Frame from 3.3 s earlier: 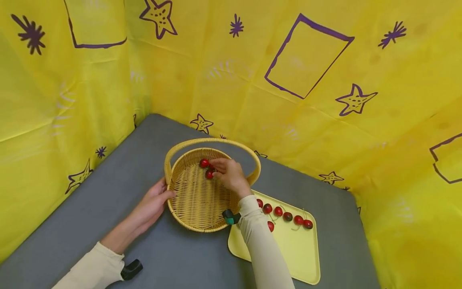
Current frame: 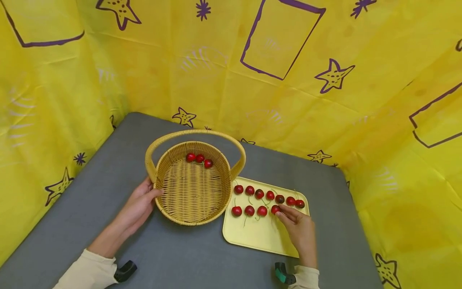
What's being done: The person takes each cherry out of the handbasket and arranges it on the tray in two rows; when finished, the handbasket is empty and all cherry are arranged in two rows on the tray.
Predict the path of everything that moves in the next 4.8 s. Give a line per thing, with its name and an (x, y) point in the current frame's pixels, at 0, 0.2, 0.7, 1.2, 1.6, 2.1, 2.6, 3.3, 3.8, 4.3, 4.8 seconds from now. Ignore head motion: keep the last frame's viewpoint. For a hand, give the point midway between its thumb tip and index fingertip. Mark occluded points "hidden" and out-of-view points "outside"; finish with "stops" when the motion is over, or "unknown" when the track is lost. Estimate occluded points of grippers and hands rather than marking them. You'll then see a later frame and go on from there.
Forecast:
red cherry: (191, 157) (191, 157) (191, 157) (191, 157) (191, 157) (191, 157) (189, 159) (188, 161) (183, 167) (179, 172) (181, 166)
right hand: (277, 211) (275, 212) (272, 214) (276, 203) (232, 177) (180, 143) (184, 152) (185, 158) (178, 166) (171, 173) (173, 168)

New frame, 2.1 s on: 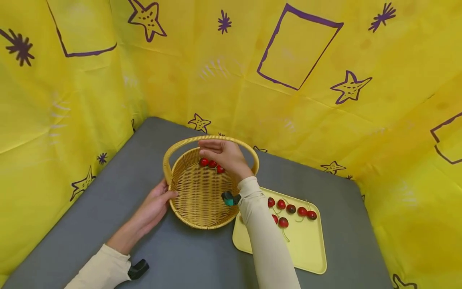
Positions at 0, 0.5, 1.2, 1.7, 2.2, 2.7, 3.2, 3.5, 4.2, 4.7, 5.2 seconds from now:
red cherry: (204, 162) (203, 163) (202, 166) (197, 172) (192, 175) (195, 170) (206, 175) (234, 191) (297, 223) (296, 229) (294, 228)
right hand: (196, 148) (198, 157) (199, 162) (192, 170) (185, 177) (188, 171) (201, 176) (231, 193) (294, 225) (293, 232) (291, 230)

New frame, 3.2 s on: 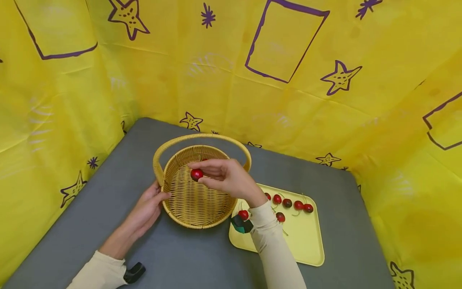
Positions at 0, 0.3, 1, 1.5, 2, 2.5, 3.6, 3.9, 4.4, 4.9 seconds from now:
red cherry: (196, 174) (225, 189) (293, 218) (293, 223) (290, 222) stops
right hand: (191, 175) (223, 191) (290, 220) (290, 226) (287, 224) (283, 211) (196, 144) (197, 150) (197, 159) (197, 162)

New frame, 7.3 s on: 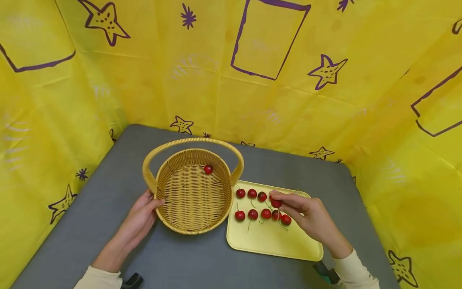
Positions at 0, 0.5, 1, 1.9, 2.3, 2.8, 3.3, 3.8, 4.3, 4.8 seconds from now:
red cherry: (276, 201) (299, 212) (298, 216) stops
red cherry: (208, 169) (208, 169) (208, 169) (208, 169) (208, 169) (208, 169) (208, 169) (207, 169) (203, 172) (197, 177)
right hand: (274, 206) (297, 215) (296, 218) (294, 220) (273, 203) (208, 175) (201, 165) (202, 167) (199, 170) (190, 176)

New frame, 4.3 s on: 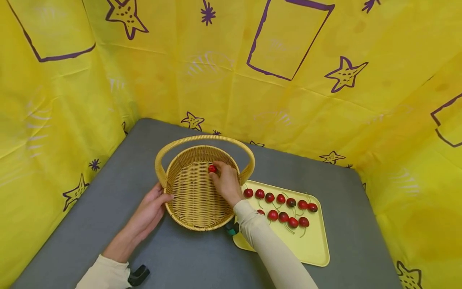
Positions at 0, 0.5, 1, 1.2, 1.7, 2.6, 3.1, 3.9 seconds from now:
red cherry: (212, 169) (205, 174) (205, 176) (205, 176) (203, 187) (313, 221) (317, 224) (314, 226)
right hand: (208, 167) (199, 173) (198, 176) (198, 175) (197, 187) (311, 222) (315, 224) (313, 226)

